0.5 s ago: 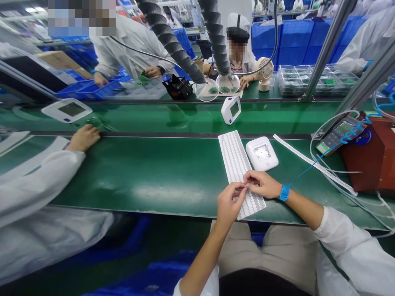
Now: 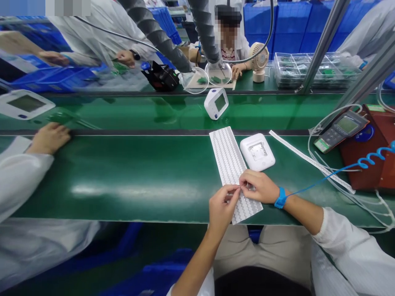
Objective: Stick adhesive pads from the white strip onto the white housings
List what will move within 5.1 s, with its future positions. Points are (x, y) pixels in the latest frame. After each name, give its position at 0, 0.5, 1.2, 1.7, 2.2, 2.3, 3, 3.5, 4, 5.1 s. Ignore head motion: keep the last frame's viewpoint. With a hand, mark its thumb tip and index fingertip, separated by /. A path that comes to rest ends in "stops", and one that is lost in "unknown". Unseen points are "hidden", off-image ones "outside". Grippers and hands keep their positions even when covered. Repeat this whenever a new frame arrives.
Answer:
left hand: (238, 190)/(240, 189) (239, 191)/(243, 189) (242, 192)/(246, 189) (241, 193)/(247, 189) (242, 192)/(247, 189) (242, 191)/(248, 189) (231, 182)/(234, 177) (234, 186)/(238, 181) (234, 185)/(239, 182) (240, 183)/(244, 180)
right hand: (241, 188)/(240, 189) (260, 170)/(258, 172) (260, 170)/(258, 171) (260, 170)/(260, 172) (261, 167)/(261, 169) (260, 167)/(260, 169) (252, 179)/(250, 181) (254, 186)/(251, 185) stops

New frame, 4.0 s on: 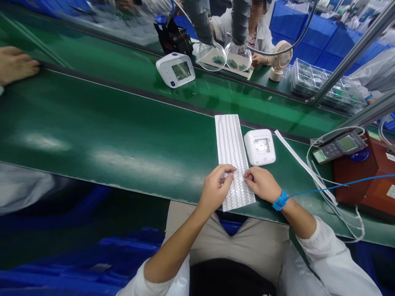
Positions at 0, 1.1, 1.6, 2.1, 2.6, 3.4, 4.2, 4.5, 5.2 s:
white plastic monitor housing: (260, 147) (260, 147) (260, 147) (260, 147) (261, 153) (264, 166) stops
left hand: (231, 174)/(236, 172) (237, 174)/(240, 171) (250, 137)/(254, 130) (251, 138)/(255, 131) (255, 150)/(258, 139) (260, 167)/(265, 153) stops
right hand: (246, 180)/(244, 179) (246, 180)/(243, 180) (247, 181)/(244, 181) (248, 185)/(245, 184) (265, 162)/(265, 161) (263, 161)/(263, 162) (263, 160)/(262, 161) (264, 160)/(264, 161) (270, 154)/(269, 154)

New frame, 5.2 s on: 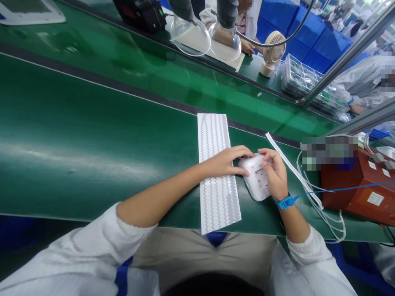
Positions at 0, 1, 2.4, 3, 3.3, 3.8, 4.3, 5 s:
white plastic monitor housing: (257, 176) (264, 170) (264, 170) (265, 180) stops
left hand: (250, 176)/(256, 159) (245, 152)/(250, 152) (246, 157)/(254, 151) (248, 188)/(260, 165) stops
right hand: (262, 162)/(261, 162) (235, 195)/(227, 196) (229, 195)/(225, 197) (268, 164)/(269, 164) (269, 165)/(269, 165) (268, 165)/(270, 165) (269, 164)/(270, 165) (267, 165)/(269, 154)

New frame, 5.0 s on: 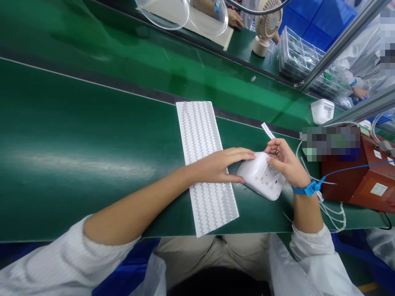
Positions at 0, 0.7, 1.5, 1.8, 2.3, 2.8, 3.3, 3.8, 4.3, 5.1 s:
white plastic monitor housing: (262, 175) (259, 177) (262, 159) stops
left hand: (244, 184)/(258, 159) (245, 180)/(257, 158) (229, 139)/(240, 136) (235, 143)/(244, 138) (242, 155)/(258, 144) (241, 156)/(258, 144) (242, 156)/(258, 144) (242, 157)/(258, 143) (241, 159)/(256, 148) (240, 159)/(254, 148)
right hand: (265, 159)/(266, 146) (252, 179)/(249, 151) (229, 191)/(225, 186) (229, 189)/(226, 186) (228, 189)/(224, 186) (228, 186)/(225, 186) (229, 186)/(224, 185) (227, 186)/(224, 187) (283, 171)/(283, 173) (278, 172)/(279, 174)

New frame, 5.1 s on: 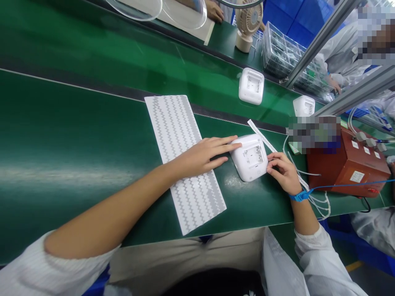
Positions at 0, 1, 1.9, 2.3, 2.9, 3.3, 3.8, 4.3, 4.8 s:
left hand: (227, 157)/(241, 145) (226, 157)/(240, 146) (226, 160)/(236, 144) (223, 162)/(231, 145) stops
right hand: (266, 168)/(267, 170) (267, 168)/(272, 169) (265, 164)/(264, 161) (263, 171)/(258, 164) (265, 181)/(254, 187) (264, 181)/(255, 189) (263, 180)/(253, 190) (260, 178)/(249, 186) (260, 181)/(248, 188)

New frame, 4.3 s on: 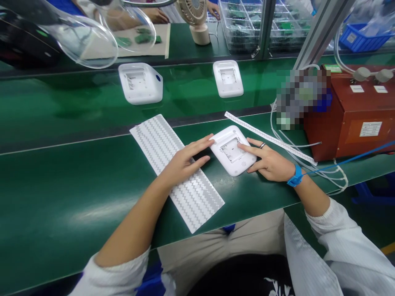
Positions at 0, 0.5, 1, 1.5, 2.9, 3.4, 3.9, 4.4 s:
white plastic monitor housing: (233, 150) (233, 149) (233, 150) (233, 150) (232, 148) (219, 142) (229, 152) (215, 128)
left hand: (211, 158)/(215, 140) (210, 159)/(215, 140) (210, 159)/(214, 140) (210, 159)/(215, 140) (220, 163)/(220, 138) (207, 155)/(207, 131) (217, 166)/(213, 137) (200, 145)/(184, 118)
right hand: (258, 165)/(247, 175) (258, 167)/(246, 178) (257, 168)/(241, 176) (256, 170)/(239, 177) (253, 164)/(244, 135) (240, 159)/(236, 132) (248, 157)/(247, 144) (227, 128)/(228, 111)

